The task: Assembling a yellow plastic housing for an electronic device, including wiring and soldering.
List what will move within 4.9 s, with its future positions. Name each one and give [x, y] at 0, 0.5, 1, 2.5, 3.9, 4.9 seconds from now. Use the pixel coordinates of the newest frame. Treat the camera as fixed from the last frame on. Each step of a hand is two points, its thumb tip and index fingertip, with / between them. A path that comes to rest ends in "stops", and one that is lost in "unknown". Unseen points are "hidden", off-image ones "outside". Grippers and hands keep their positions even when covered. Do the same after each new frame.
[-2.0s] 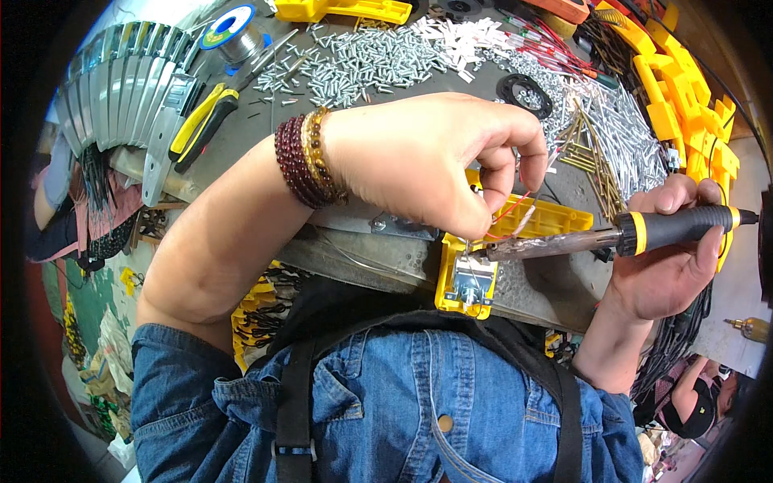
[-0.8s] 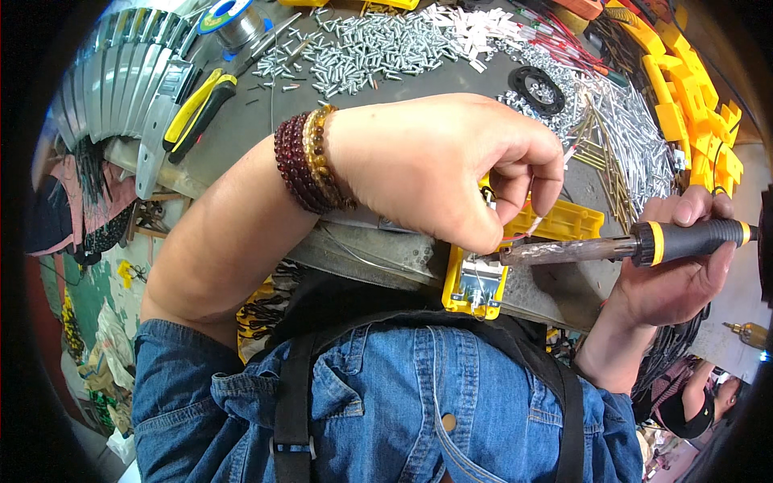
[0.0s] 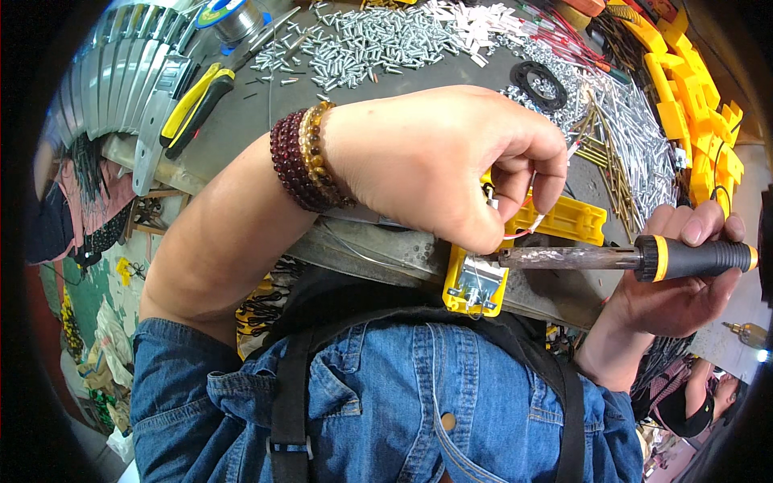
soldering iron with black and yellow handle: [643, 258] [644, 256] [676, 294] [644, 244] [637, 272] [630, 268]
yellow housing half with metal blade and switch: [483, 248] [486, 237] [486, 234] [497, 225] [486, 230] [483, 207]
left hand: [487, 225]/[523, 207] [489, 224]/[522, 208] [486, 236]/[518, 219] [499, 230]/[526, 207] [485, 237]/[521, 220] [347, 285]/[351, 268]
right hand: [736, 297]/[737, 214] [737, 293]/[738, 215] [742, 299]/[742, 250] [714, 248]/[694, 209] [712, 303]/[711, 241] [713, 300]/[709, 235]

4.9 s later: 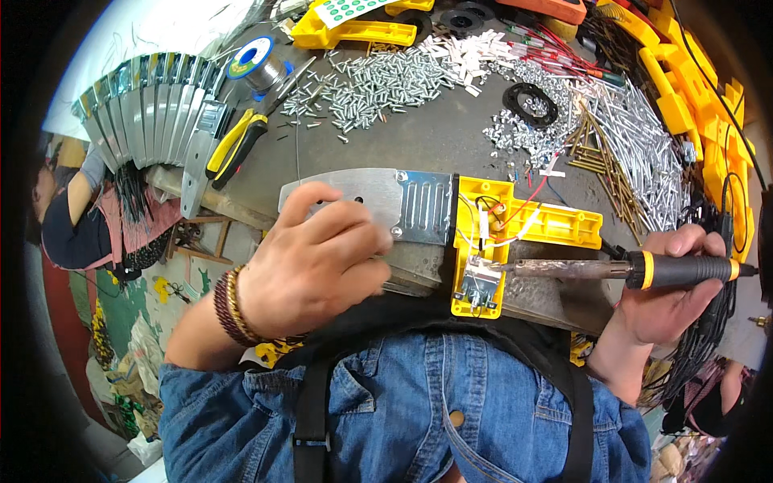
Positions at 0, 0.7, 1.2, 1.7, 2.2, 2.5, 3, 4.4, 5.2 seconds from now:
soldering iron with black and yellow handle: [633, 269] [632, 265] [631, 264] [633, 262] [633, 259] [626, 255] [635, 254] [646, 267] [642, 264]
black power cord: [616, 251] [616, 251] [616, 251] hidden hidden hidden hidden [616, 231] [612, 233]
thin piece of solder wire: [389, 266] [442, 262] [465, 250] [477, 255] hidden hidden hidden hidden [432, 123]
left hand: [370, 292]/[371, 276] [450, 249]/[466, 235] [456, 247]/[470, 235] [460, 250]/[480, 240] [483, 151]/[497, 122] [545, 183]/[531, 165] [538, 196]/[538, 185] [505, 251]/[514, 239] [498, 253]/[510, 242]
right hand: [720, 292]/[711, 225] [721, 283]/[709, 219] [722, 285]/[706, 216] [716, 292]/[703, 213] [718, 285]/[701, 212] [716, 283]/[698, 208] [714, 281]/[703, 216] [727, 290]/[717, 224] [724, 278]/[715, 219]

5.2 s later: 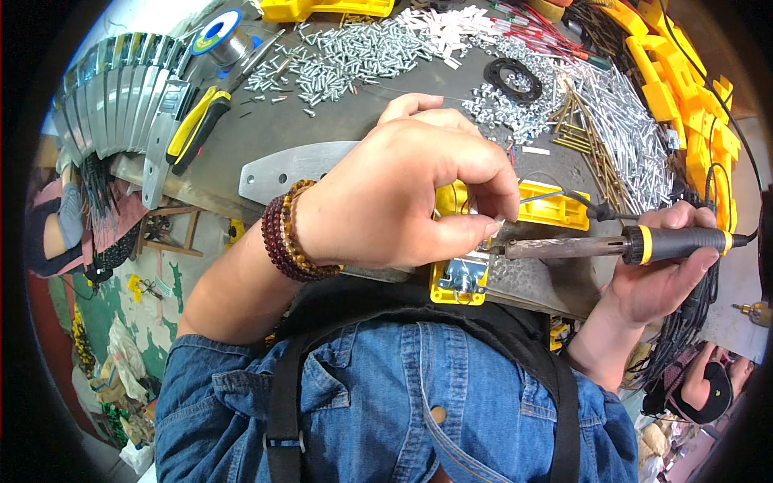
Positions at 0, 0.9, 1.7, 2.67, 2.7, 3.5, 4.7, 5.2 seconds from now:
soldering iron with black and yellow handle: [629, 245] [660, 22] hidden hidden hidden hidden hidden hidden
yellow housing half with metal blade and switch: [461, 208] [461, 208] [461, 208] [461, 208] [461, 208] [480, 246] [474, 214] [476, 210]
black power cord: [601, 211] [621, 223] [600, 212] hidden hidden hidden [604, 215] [607, 219]
left hand: [479, 233]/[492, 220] [477, 236]/[487, 225] [427, 210]/[424, 195] [504, 238]/[511, 226] [512, 235]/[517, 224] [497, 229]/[504, 216] [471, 236]/[485, 226] [461, 215]/[469, 198]
right hand: [715, 262]/[705, 202] [659, 27]/[666, 22] [595, 247]/[618, 231] [546, 269]/[555, 262] [533, 282]/[545, 274] [485, 282]/[487, 277] [464, 290]/[472, 287] [464, 294]/[467, 289]

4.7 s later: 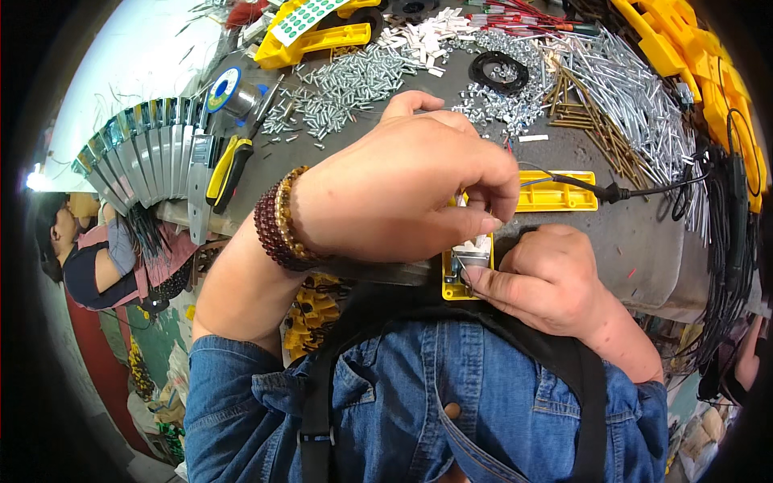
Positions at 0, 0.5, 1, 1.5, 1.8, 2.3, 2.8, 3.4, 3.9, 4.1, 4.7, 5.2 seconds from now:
yellow housing half with metal blade and switch: [467, 217] [469, 214] [474, 243] [473, 236] [462, 239] [443, 209] [444, 210] [436, 211] [444, 194] [435, 190] [435, 188] [427, 194]
left hand: [472, 238]/[481, 227] [455, 221]/[459, 203] [448, 239]/[454, 230] [453, 224]/[454, 209] [458, 229]/[460, 208] [464, 298]/[455, 256] [471, 305]/[470, 249] [469, 305]/[467, 258] [472, 304]/[466, 258] [475, 314]/[467, 260] [482, 296]/[465, 255] [475, 270]/[459, 258]
right hand: [478, 290]/[483, 286] [478, 294]/[479, 289] [480, 295]/[482, 289] [479, 290]/[483, 284] [476, 288]/[482, 283] [485, 286]/[480, 265] [493, 282]/[493, 264] [480, 197]/[470, 180] [478, 210]/[463, 185] [471, 222]/[464, 200] [485, 225]/[474, 204] [481, 224]/[473, 206]

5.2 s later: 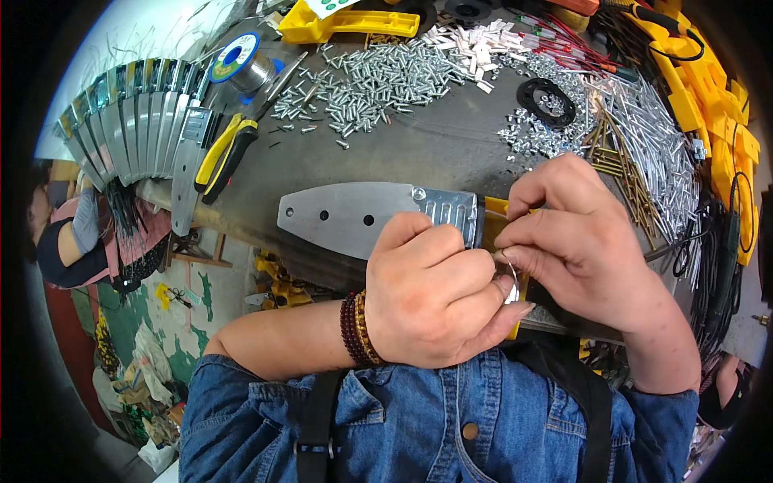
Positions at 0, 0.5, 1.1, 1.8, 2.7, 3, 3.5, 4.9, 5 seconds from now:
yellow housing half with metal blade and switch: [495, 229] [511, 225] [516, 242] [506, 238] [487, 233] [484, 234] [492, 231] [478, 228] [471, 230]
yellow plastic housing cover: [304, 12] [304, 12] [304, 12] [304, 12] outside outside outside [538, 266] [533, 270]
black power cord: [655, 254] [655, 254] [621, 259] [627, 255] stops
left hand: [506, 302]/[492, 290] [516, 312]/[512, 263] [486, 299]/[510, 255] [471, 300]/[520, 244] [512, 300]/[533, 245] [515, 293]/[526, 248] [506, 287]/[527, 244] [532, 255]/[523, 190] [528, 251]/[514, 197]
right hand: [518, 257]/[518, 241] [539, 251]/[534, 216] [635, 266]/[637, 246] [656, 231]/[662, 209] outside [374, 13]/outside outside [573, 257]/[574, 210] [565, 263]/[573, 212]

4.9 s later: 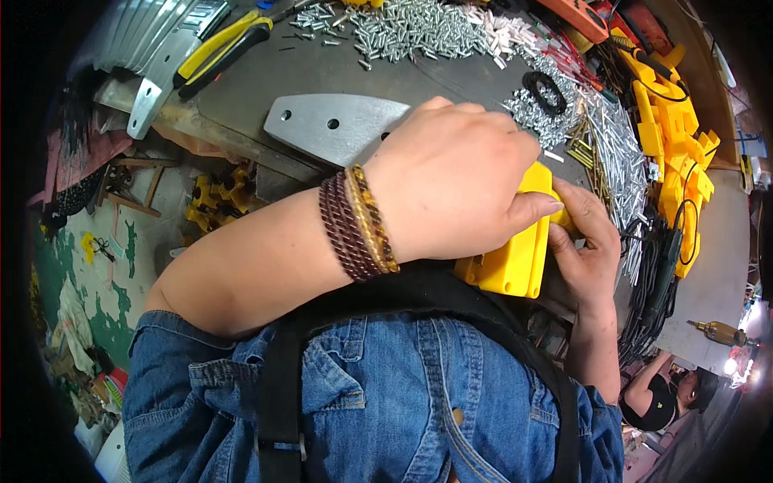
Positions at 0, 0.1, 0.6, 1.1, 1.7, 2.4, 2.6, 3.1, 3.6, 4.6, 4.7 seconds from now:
yellow housing half with metal blade and switch: [465, 181] [459, 182] [477, 243] [476, 238] [476, 197] [465, 200] [470, 199] [487, 188] [496, 187] [489, 180] [488, 179]
yellow plastic housing cover: [529, 217] [524, 220] [499, 224] [498, 229] [509, 194] [529, 179] [533, 180] [514, 250] [563, 224] [515, 236] [513, 234]
left hand: [526, 206]/[520, 152] [523, 202]/[513, 155] [480, 232]/[517, 178] [478, 219]/[516, 176] [502, 196]/[508, 158] [519, 227]/[517, 137] [517, 234]/[521, 144] [524, 225]/[571, 157] [543, 233]/[578, 200] [577, 187]/[559, 172] [571, 187]/[555, 174]
right hand: [544, 226]/[553, 183] [537, 230]/[553, 183] [484, 303]/[502, 239] [482, 297]/[499, 237] [515, 302]/[517, 216] [539, 213]/[545, 213] [543, 206]/[550, 211] [556, 183]/[564, 190] [583, 152]/[589, 152] [556, 233]/[558, 213] [550, 228]/[550, 207]

